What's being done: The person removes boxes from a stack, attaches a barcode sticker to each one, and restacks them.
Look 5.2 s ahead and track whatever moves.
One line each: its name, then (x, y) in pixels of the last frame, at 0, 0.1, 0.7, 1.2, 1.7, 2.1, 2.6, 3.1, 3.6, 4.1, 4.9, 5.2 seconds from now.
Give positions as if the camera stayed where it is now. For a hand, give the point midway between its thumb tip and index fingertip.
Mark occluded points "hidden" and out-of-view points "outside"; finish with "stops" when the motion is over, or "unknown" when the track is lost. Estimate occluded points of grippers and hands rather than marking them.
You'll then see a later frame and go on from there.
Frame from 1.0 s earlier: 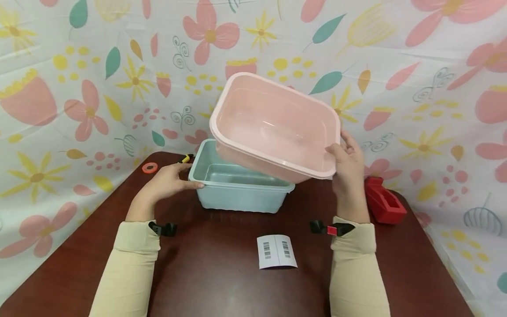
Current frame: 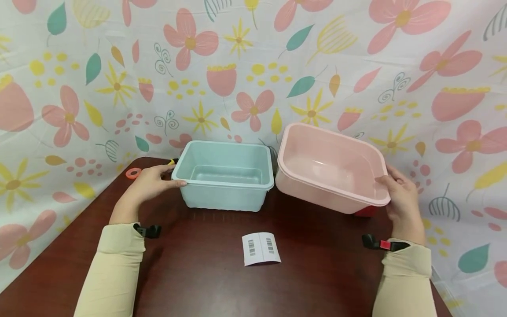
pink plastic bin: (331, 169) (330, 173) (322, 192) stops
white sticker backing sheet: (261, 248) (261, 248) (261, 248) (261, 248) (261, 248) (261, 248) (261, 248) (261, 248) (261, 238) (264, 243) (260, 241) (260, 238)
narrow barcode sticker: (252, 247) (252, 247) (252, 247) (252, 247) (252, 247) (252, 247) (252, 247) (251, 251) (251, 239) (256, 243) (250, 239) (251, 237)
left hand: (190, 174) (188, 172) (185, 170) (186, 170) (188, 167) (224, 184) (262, 229) (266, 238) (264, 225) (266, 227) (262, 225) (260, 223)
right hand: (385, 169) (381, 171) (370, 184) (372, 181) (385, 176) (374, 156) (277, 206) (267, 224) stops

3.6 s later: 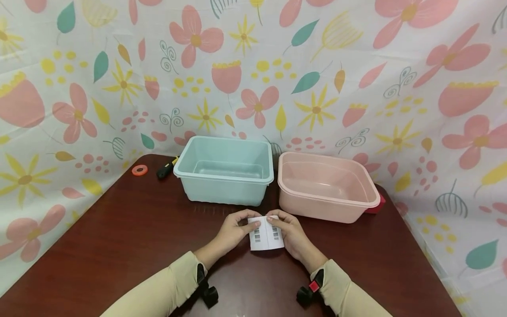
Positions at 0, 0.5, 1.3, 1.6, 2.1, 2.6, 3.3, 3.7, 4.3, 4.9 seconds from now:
white sticker backing sheet: (266, 233) (270, 238) (265, 237) (265, 234) (267, 227) (268, 225) (273, 227) (278, 231) (297, 244) (300, 248)
narrow barcode sticker: (257, 234) (261, 239) (256, 235) (256, 232) (257, 224) (258, 222) (254, 218) (250, 222) (241, 216) (240, 213)
wide barcode sticker: (276, 233) (278, 237) (274, 235) (274, 234) (275, 228) (275, 229) (281, 231) (289, 234) (307, 243) (309, 248)
left hand: (269, 221) (271, 223) (267, 220) (266, 218) (261, 214) (259, 211) (256, 209) (249, 209) (237, 208) (236, 208)
right hand: (274, 219) (273, 220) (273, 220) (274, 219) (278, 216) (281, 216) (289, 219) (295, 221) (308, 226) (282, 230)

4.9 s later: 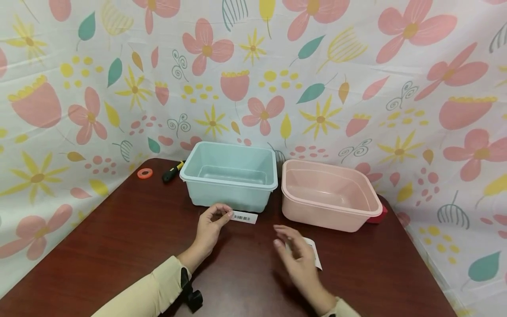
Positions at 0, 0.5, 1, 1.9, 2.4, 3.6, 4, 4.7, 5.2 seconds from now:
narrow barcode sticker: (244, 217) (242, 220) (233, 214) (226, 206) (226, 202) (228, 199) (228, 197) (229, 193) (229, 192)
left hand: (240, 212) (240, 214) (231, 208) (223, 198) (224, 196) (226, 193) (227, 191) (228, 188) (227, 187)
right hand: (286, 235) (261, 220) (251, 213) (246, 205) (247, 200) (247, 197) stops

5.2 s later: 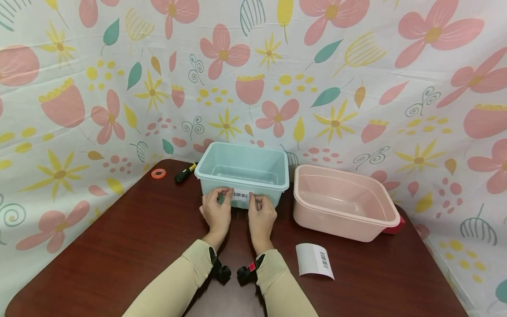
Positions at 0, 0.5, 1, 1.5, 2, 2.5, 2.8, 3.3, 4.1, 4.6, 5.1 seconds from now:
left hand: (239, 190) (238, 190) (235, 193) (234, 199) (234, 199) (236, 199) (235, 197) (236, 197) (263, 212) (280, 223) (291, 230)
right hand: (260, 198) (261, 198) (261, 200) (259, 206) (260, 205) (260, 206) (260, 204) (263, 205) (283, 223) (314, 235) (362, 239)

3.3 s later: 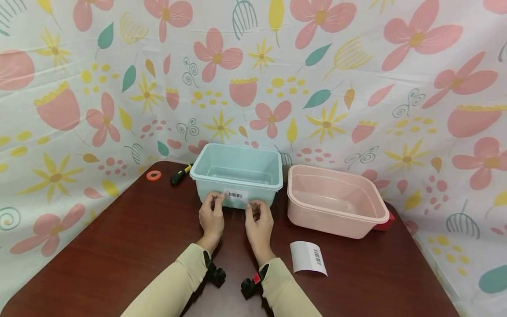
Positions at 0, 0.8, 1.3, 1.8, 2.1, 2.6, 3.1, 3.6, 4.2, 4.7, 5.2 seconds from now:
white sticker backing sheet: (308, 257) (308, 257) (308, 257) (308, 257) (330, 263) (305, 261) (300, 261) stops
wide barcode sticker: (318, 257) (318, 257) (318, 257) (318, 257) (337, 251) (315, 252) hidden hidden hidden hidden hidden
left hand: (231, 197) (257, 211) (274, 222) (285, 229) (293, 236) (307, 246) (304, 240) stops
right hand: (257, 204) (276, 221) (307, 232) (353, 236) (343, 243) (320, 244) (311, 240) (306, 241) stops

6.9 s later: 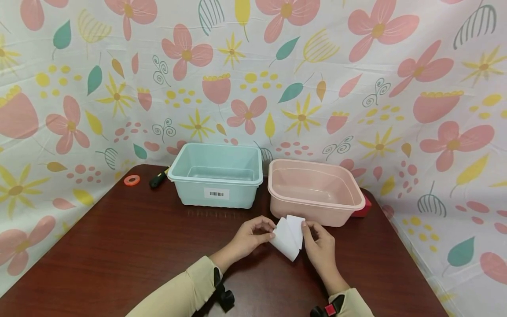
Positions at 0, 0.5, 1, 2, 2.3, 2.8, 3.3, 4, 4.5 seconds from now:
white sticker backing sheet: (285, 240) (285, 236) (285, 237) (275, 238) (265, 234) (250, 226) (248, 229) (251, 229) (236, 224)
wide barcode sticker: (295, 226) (303, 227) (307, 226) (312, 226) (310, 225) (306, 227) (304, 228) (302, 231) (286, 246)
left hand: (283, 232) (282, 231) (281, 230) (276, 224) (271, 221) (254, 211) (253, 208) (264, 212) (283, 228)
right hand: (311, 225) (319, 222) (323, 221) (330, 219) (328, 219) (322, 220) (320, 222) (316, 228) (305, 245)

